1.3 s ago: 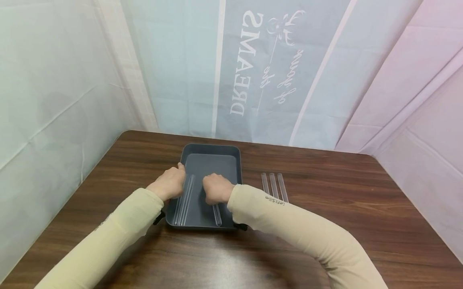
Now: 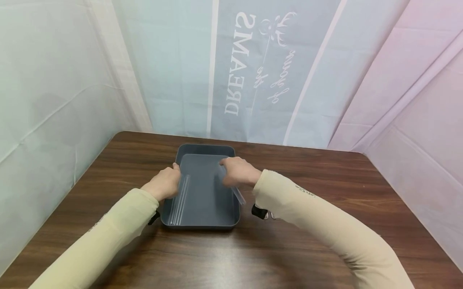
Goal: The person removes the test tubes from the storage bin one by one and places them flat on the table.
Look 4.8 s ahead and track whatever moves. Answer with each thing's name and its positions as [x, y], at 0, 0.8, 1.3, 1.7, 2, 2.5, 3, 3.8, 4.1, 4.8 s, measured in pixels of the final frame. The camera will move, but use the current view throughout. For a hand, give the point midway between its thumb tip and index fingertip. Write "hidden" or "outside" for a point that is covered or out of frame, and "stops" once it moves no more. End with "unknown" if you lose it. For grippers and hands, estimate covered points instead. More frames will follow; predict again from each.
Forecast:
clear test tube: [231, 183] [255, 179] [269, 183] [279, 186] [285, 191] [287, 193] [287, 193] stops
right hand: [227, 173] [252, 168] [269, 172] [281, 175] [287, 179] [290, 182] [290, 184] [284, 178] [267, 174] [229, 172]

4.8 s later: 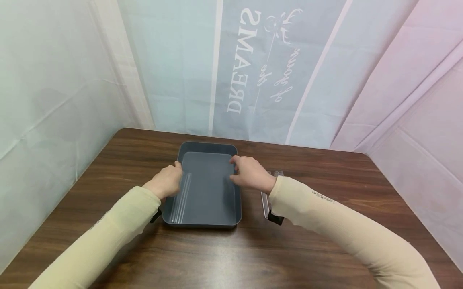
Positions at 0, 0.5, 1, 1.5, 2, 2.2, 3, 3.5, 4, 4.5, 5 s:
clear test tube: [184, 197] [184, 197] [184, 197] [184, 197] [184, 197] [183, 197] [214, 195] [218, 196] [225, 188] [240, 184] [259, 186]
right hand: [232, 171] [210, 174] [198, 179] [188, 185] [184, 192] [185, 194] [208, 191] [214, 193] [222, 175] [235, 169] [256, 171]

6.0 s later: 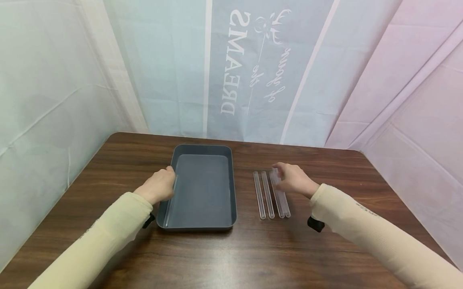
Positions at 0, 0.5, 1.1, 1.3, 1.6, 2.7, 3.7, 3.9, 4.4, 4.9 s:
clear test tube: [279, 191] [290, 192] stops
right hand: [279, 177] [289, 178] [291, 182] [291, 182] [291, 182] [281, 174] [242, 170] [235, 170] [220, 168] [204, 172]

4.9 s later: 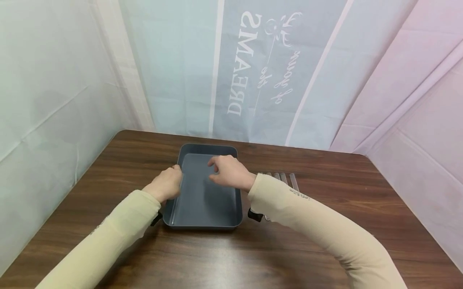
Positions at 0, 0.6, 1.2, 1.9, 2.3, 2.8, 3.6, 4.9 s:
clear test tube: [177, 200] [177, 200] [177, 200] [179, 199] [194, 195] [201, 191] [221, 182] [265, 176]
right hand: [211, 173] [193, 180] [182, 188] [178, 199] [191, 198] [196, 185] [217, 174] [261, 166]

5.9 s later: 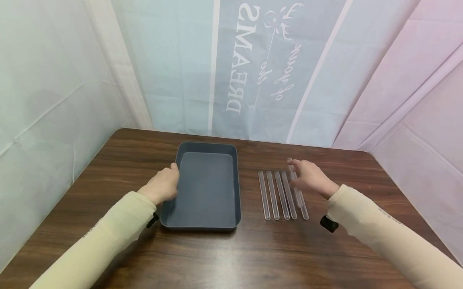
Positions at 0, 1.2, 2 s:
clear test tube: [296, 183] [310, 192] [310, 195]
right hand: [294, 173] [309, 184] [309, 188]

